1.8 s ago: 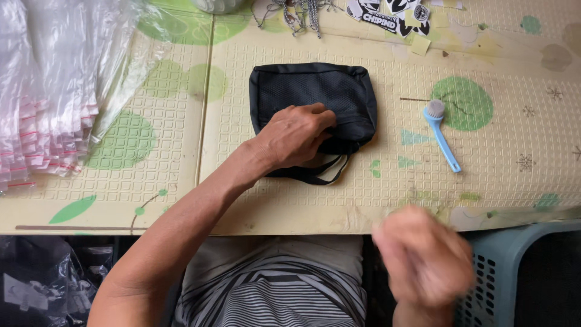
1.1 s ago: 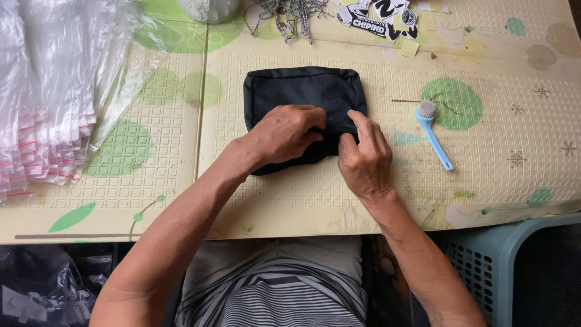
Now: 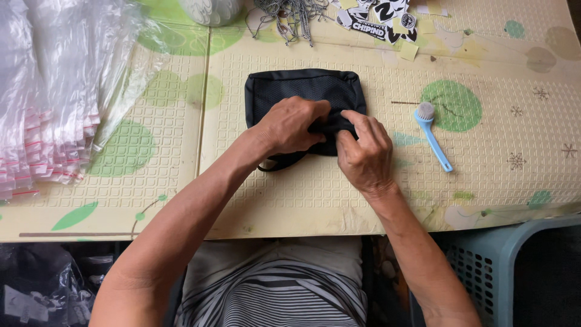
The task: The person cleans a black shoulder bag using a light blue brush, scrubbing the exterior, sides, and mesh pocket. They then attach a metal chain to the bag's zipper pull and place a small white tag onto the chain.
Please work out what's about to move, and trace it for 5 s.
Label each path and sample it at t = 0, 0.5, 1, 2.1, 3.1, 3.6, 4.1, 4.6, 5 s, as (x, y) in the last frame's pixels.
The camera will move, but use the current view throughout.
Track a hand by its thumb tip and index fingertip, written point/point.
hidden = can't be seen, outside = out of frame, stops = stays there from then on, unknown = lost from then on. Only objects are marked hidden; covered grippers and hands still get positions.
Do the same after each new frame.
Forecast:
left hand: (320, 137)/(323, 123) (324, 140)/(319, 125) (319, 135)/(319, 125) (306, 139)/(304, 125) (303, 110)/(302, 129) (295, 138)/(291, 135) (262, 166)/(265, 161) (262, 165)/(268, 160) (269, 169)/(268, 166)
right hand: (343, 126)/(345, 139) (330, 130)/(334, 139) (344, 132)/(346, 142) (347, 120)/(341, 105) (344, 135)/(346, 116) (311, 161)/(314, 161) (312, 178)/(314, 160) (325, 169)/(320, 166) (322, 167)/(321, 169)

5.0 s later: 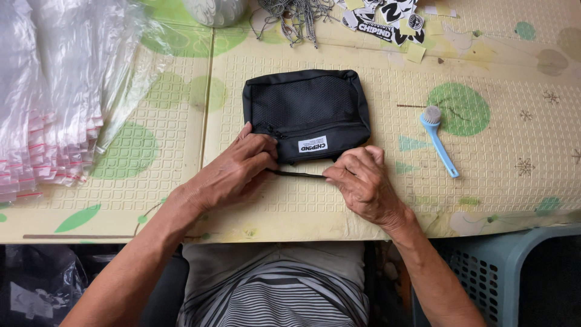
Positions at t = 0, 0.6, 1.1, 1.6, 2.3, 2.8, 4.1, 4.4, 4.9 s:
left hand: (272, 173)/(271, 171) (278, 170)/(270, 168) (278, 171)/(269, 170) (278, 173)/(271, 171) (318, 162)/(310, 151) (320, 158)/(320, 147) (319, 161)/(328, 147) (319, 163)/(329, 153) (318, 162)/(326, 155)
right hand: (326, 173)/(325, 175) (290, 165)/(301, 172) (289, 161)/(295, 165) (290, 163)/(297, 167) (340, 165)/(361, 168) (353, 149)/(372, 134) (362, 141)/(370, 125) (365, 143)/(372, 131) (347, 156)/(366, 161)

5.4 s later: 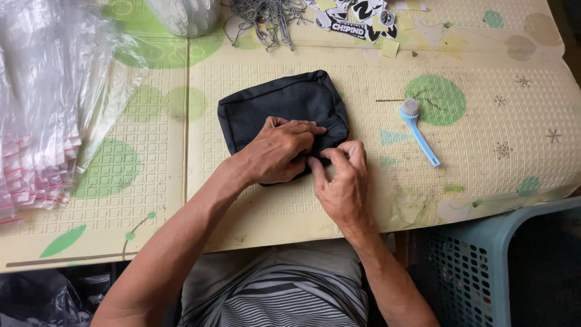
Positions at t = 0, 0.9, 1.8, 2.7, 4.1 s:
black shoulder bag: (283, 120) (284, 120) (278, 123) (275, 122) (269, 120)
left hand: (304, 163)/(302, 156) (306, 161)/(305, 154) (302, 158)/(302, 153) (297, 159)/(297, 155) (304, 150)/(293, 152)
right hand: (312, 158)/(322, 155) (317, 161)/(323, 165) (320, 166)/(335, 158) (329, 146)/(341, 146) (323, 142)/(322, 142)

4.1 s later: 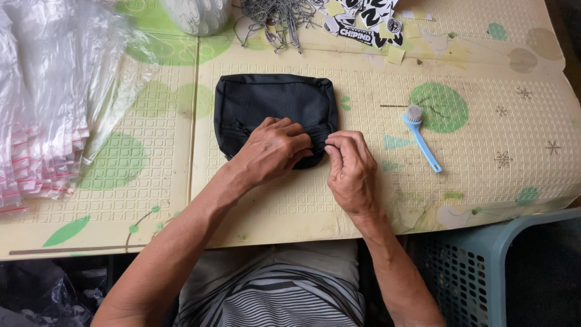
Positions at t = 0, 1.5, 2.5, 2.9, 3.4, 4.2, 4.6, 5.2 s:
small metal ball chain: hidden hidden hidden outside (308, 3) (311, 77) (296, 68) (295, 74)
left hand: (309, 151)/(298, 152) (315, 158)/(311, 153) (314, 152)/(309, 146) (315, 151)/(306, 146) (321, 153)/(310, 144) (307, 63)/(303, 59) (292, 65)/(290, 60) (291, 65)/(286, 61)
right hand: (329, 143)/(328, 143) (319, 143)/(315, 142) (292, 6)/(291, 4) outside outside (346, 33)/(327, 57) (302, 61)/(300, 65) (296, 69)/(295, 67)

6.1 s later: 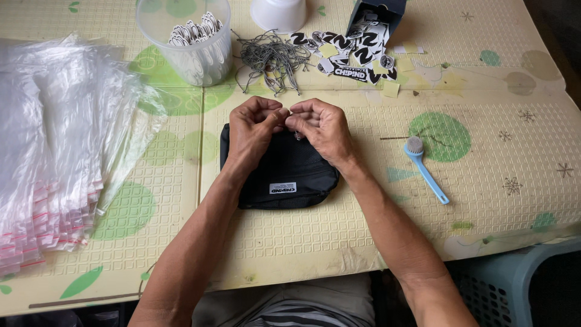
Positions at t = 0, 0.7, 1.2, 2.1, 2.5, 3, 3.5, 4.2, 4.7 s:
small metal ball chain: (294, 124) (294, 119) (304, 123) (330, 201) (324, 202) stops
left hand: (285, 110)/(281, 108) (291, 115)/(283, 103) (301, 118)/(297, 111) (314, 193)/(316, 191) (312, 194)/(314, 189) (313, 198)/(311, 185) (310, 198)/(311, 187) (310, 197)/(309, 186) (309, 196)/(313, 193)
right hand: (287, 118)/(290, 110) (297, 116)/(294, 119) (309, 121)/(308, 123) (335, 200)/(334, 202) (329, 201)/(328, 204) (326, 194)/(325, 198) (323, 193)/(326, 198) stops

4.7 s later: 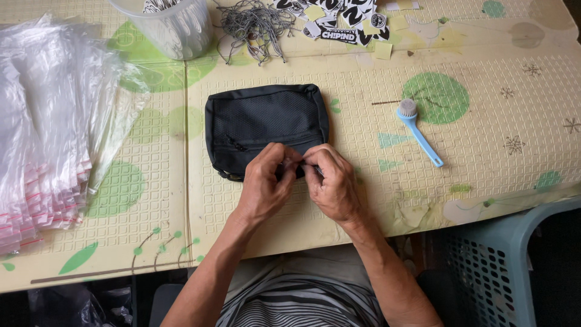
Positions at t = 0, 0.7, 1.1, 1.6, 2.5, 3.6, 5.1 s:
left hand: (294, 164)/(297, 160) (293, 164)/(297, 153) (297, 163)/(299, 155) (296, 160)/(296, 152) (299, 167)/(285, 144) (296, 173)/(289, 157) (296, 163)/(295, 143)
right hand: (306, 161)/(307, 166) (306, 163)/(306, 164) (314, 162)/(309, 161) (309, 166)/(301, 170) (310, 174)/(318, 163) (301, 180)/(302, 164) (304, 164)/(306, 167)

